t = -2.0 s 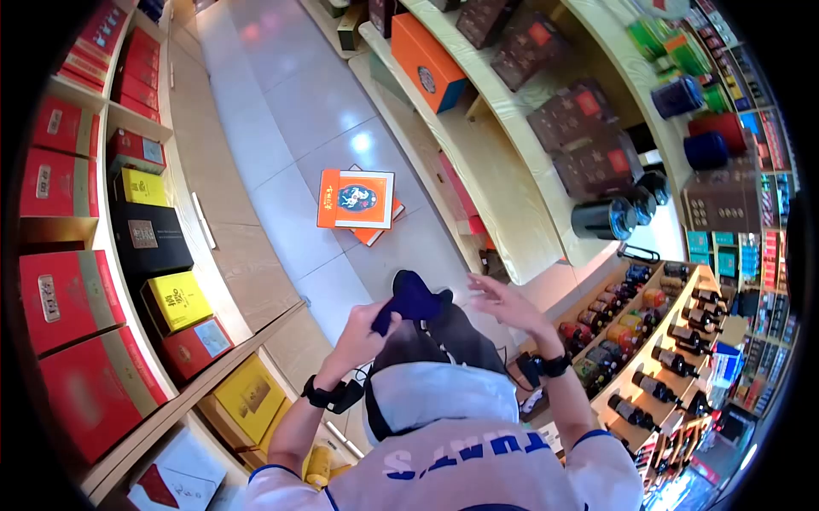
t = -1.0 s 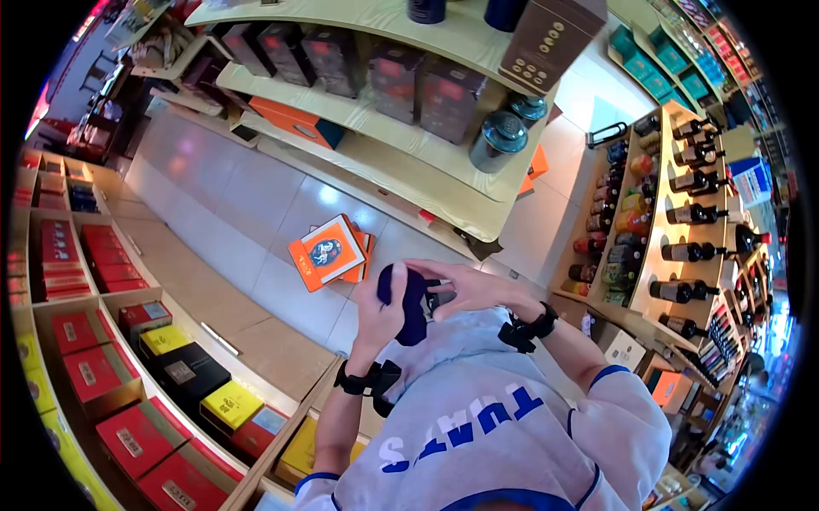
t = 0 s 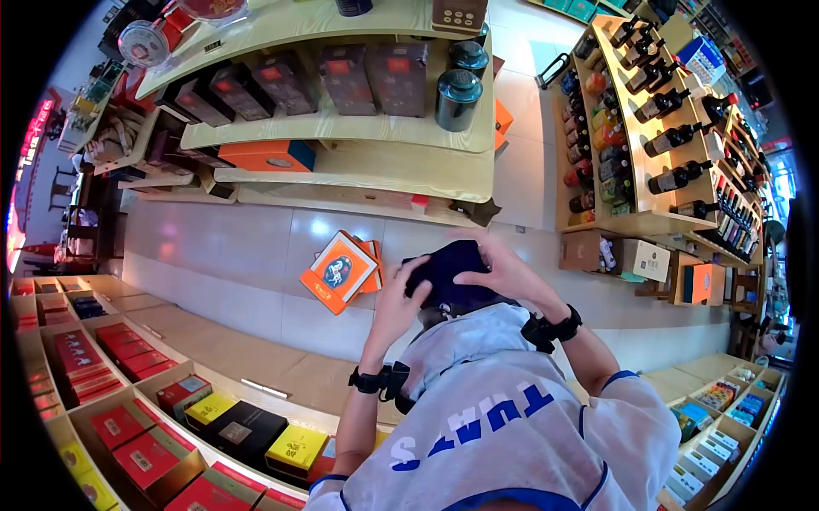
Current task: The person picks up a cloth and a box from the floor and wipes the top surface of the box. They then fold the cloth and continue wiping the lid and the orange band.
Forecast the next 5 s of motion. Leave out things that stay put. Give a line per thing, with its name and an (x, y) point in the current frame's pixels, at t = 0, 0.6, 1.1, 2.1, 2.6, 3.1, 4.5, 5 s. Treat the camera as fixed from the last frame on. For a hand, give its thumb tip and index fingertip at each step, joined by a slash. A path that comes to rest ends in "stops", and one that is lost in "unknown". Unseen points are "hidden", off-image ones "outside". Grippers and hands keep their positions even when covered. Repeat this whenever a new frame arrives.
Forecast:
dark blue cloth: (449, 275) (461, 251) (444, 232) (330, 206) (270, 38) (281, 12) (280, 16) hidden
left hand: (431, 286)/(423, 256) (449, 261)/(446, 250) (442, 250)/(419, 232) (325, 207)/(311, 185) (257, 184)/(246, 170) (249, 200)/(244, 190) (264, 294)/(260, 282) (308, 324)/(301, 315)
right hand: (459, 270)/(454, 245) (480, 256)/(472, 228) (457, 219)/(454, 189) (338, 212)/(329, 177) (276, 39)/(270, 23) (275, 10)/outside (363, 169)/(364, 159) (472, 230)/(477, 231)

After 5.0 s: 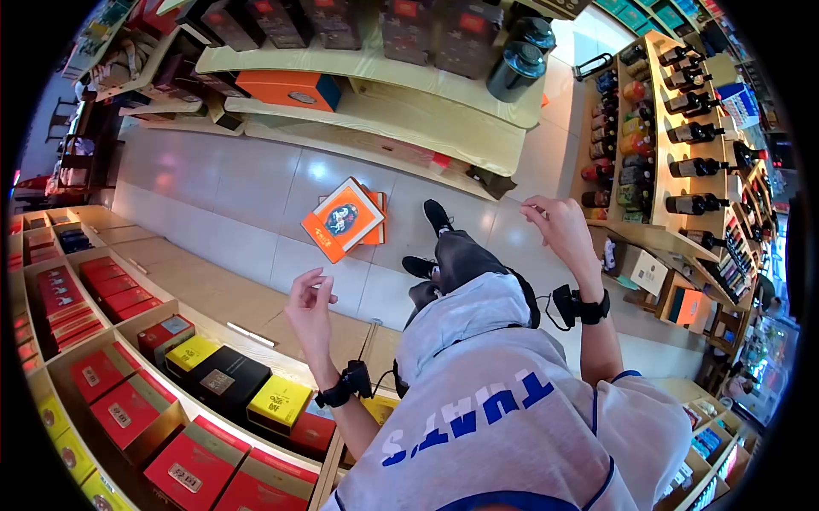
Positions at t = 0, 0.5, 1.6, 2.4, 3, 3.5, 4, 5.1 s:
brown cloth: (493, 183) (493, 183) (493, 183) (493, 183) (493, 183) (489, 173) (477, 193) (435, 213)
left hand: (327, 277)/(319, 266) (345, 275)/(348, 271) (322, 334)/(324, 327) (330, 309)/(326, 307) (350, 294)/(347, 293) (362, 275)/(359, 273) (358, 271)/(353, 267) (337, 298)/(334, 294)
right hand: (524, 207)/(527, 209) (564, 222)/(565, 218) (532, 237)/(532, 223) (496, 250)/(500, 244) (500, 227)/(505, 223) (478, 195)/(485, 183) (482, 196)/(487, 189) (431, 197)/(436, 192)

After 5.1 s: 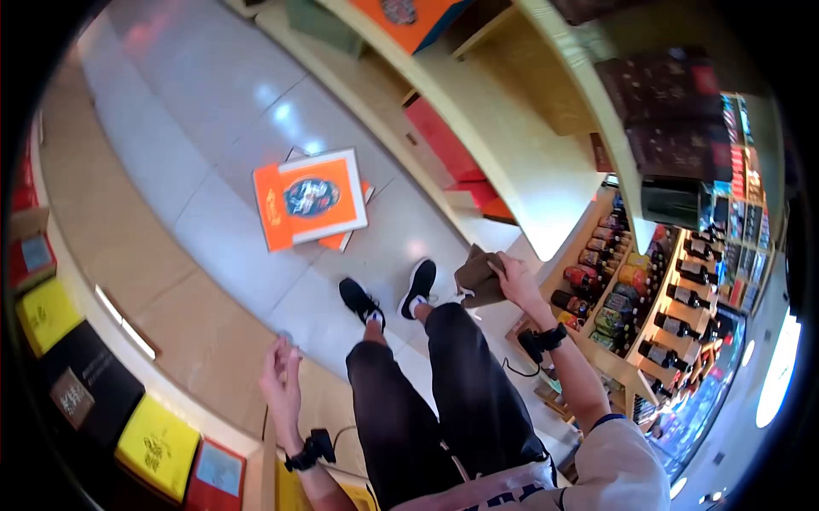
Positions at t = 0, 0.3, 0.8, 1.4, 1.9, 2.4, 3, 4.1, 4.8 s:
brown cloth: (479, 277) (478, 281) (465, 275) (441, 243) (399, 232) (374, 237) (376, 238) stops
left hand: (292, 351)/(285, 337) (299, 334)/(293, 322) (306, 317)/(296, 305) (269, 284)/(264, 279) (266, 247)/(256, 242) (257, 242)/(259, 233) (261, 238)/(265, 228) (260, 238)/(265, 227) (265, 239)/(272, 230)
right hand: (491, 258)/(496, 252) (494, 257)/(500, 253) (465, 248)/(477, 246) (436, 223)/(450, 218) (396, 215)/(398, 208) (367, 219)/(367, 213) (368, 217)/(370, 207) (369, 211)/(366, 216) (378, 214)/(379, 218)

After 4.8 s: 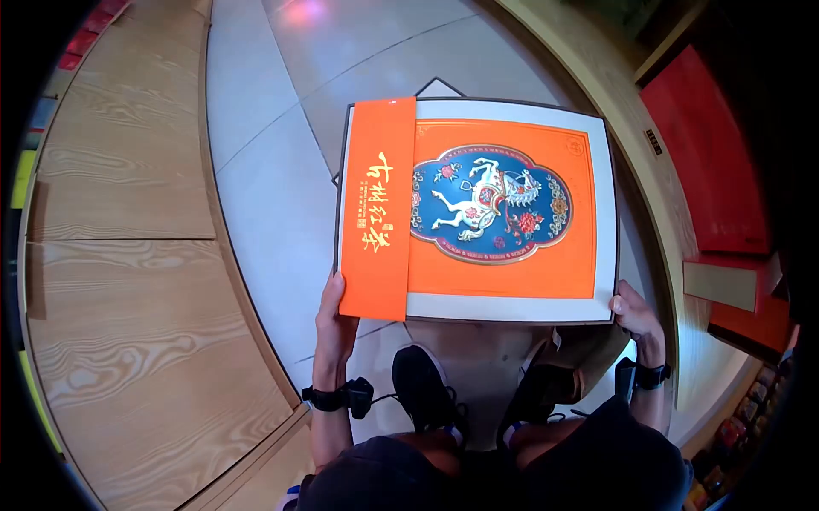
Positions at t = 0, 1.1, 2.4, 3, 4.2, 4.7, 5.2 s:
brown cloth: (582, 358) (655, 257) (473, 231) (452, 157) (448, 198) (438, 218) (436, 212)
orange gift box with horse design: (479, 207) (464, 210) (454, 212) (457, 210) (458, 208) (455, 209) (446, 216)
left hand: (331, 271)/(358, 256) (330, 244)/(360, 232) (327, 235)/(358, 228) (329, 233)/(360, 229) (327, 233)/(359, 226) (328, 233)/(359, 225) (322, 250)/(353, 241)
right hand: (618, 295)/(590, 298) (660, 283)/(688, 189) (420, 186)/(391, 151) (381, 159)/(354, 118) (375, 212)/(349, 177) (375, 205)/(338, 168) (389, 142)/(364, 102)

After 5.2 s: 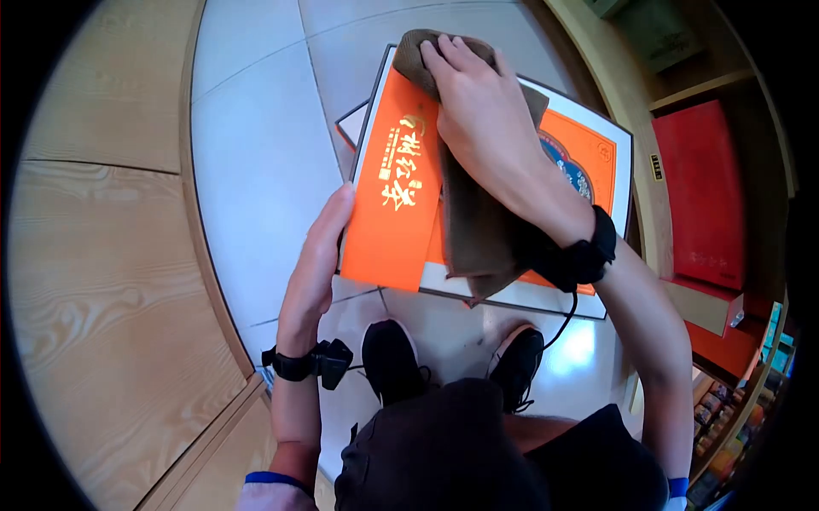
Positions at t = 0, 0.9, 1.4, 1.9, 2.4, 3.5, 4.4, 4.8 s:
brown cloth: (479, 172) (490, 183) (487, 184) (483, 184) (492, 191) (494, 213) (471, 157) (467, 158)
left hand: (344, 187)/(369, 186) (360, 194)/(371, 190) (357, 193)/(374, 189) (358, 190)/(377, 194) (358, 190)/(378, 194) (342, 204)/(353, 194) (351, 234)/(350, 201) (346, 237)/(349, 199)
right hand: (447, 90)/(435, 43) (443, 125)/(427, 77) (445, 129)/(427, 78) (449, 129)/(427, 79) (442, 151)/(417, 102) (482, 156)/(439, 133) (407, 109)/(394, 69) (407, 125)/(387, 84)

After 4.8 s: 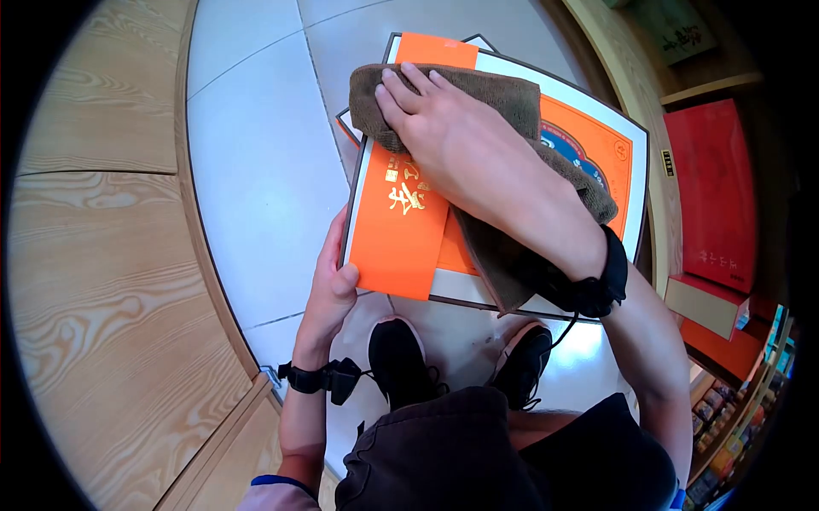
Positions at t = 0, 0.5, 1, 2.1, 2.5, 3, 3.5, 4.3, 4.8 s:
brown cloth: (484, 166) (487, 179) (481, 188) (476, 210) (472, 216) (467, 225) (467, 242) (495, 202) (487, 227)
left hand: (355, 261)/(352, 204) (364, 291)/(354, 205) (378, 296)/(363, 205) (374, 288)/(360, 214) (402, 264)/(364, 205) (377, 271)/(365, 208) (325, 279)/(351, 216) (338, 261)/(355, 199) (342, 262)/(359, 196)
right hand: (416, 129)/(392, 83) (410, 146)/(387, 99) (408, 178)/(379, 128) (399, 250)/(364, 199) (399, 276)/(360, 224) (389, 299)/(351, 254) (417, 304)/(355, 274) (457, 237)/(421, 178) (440, 270)/(402, 217)

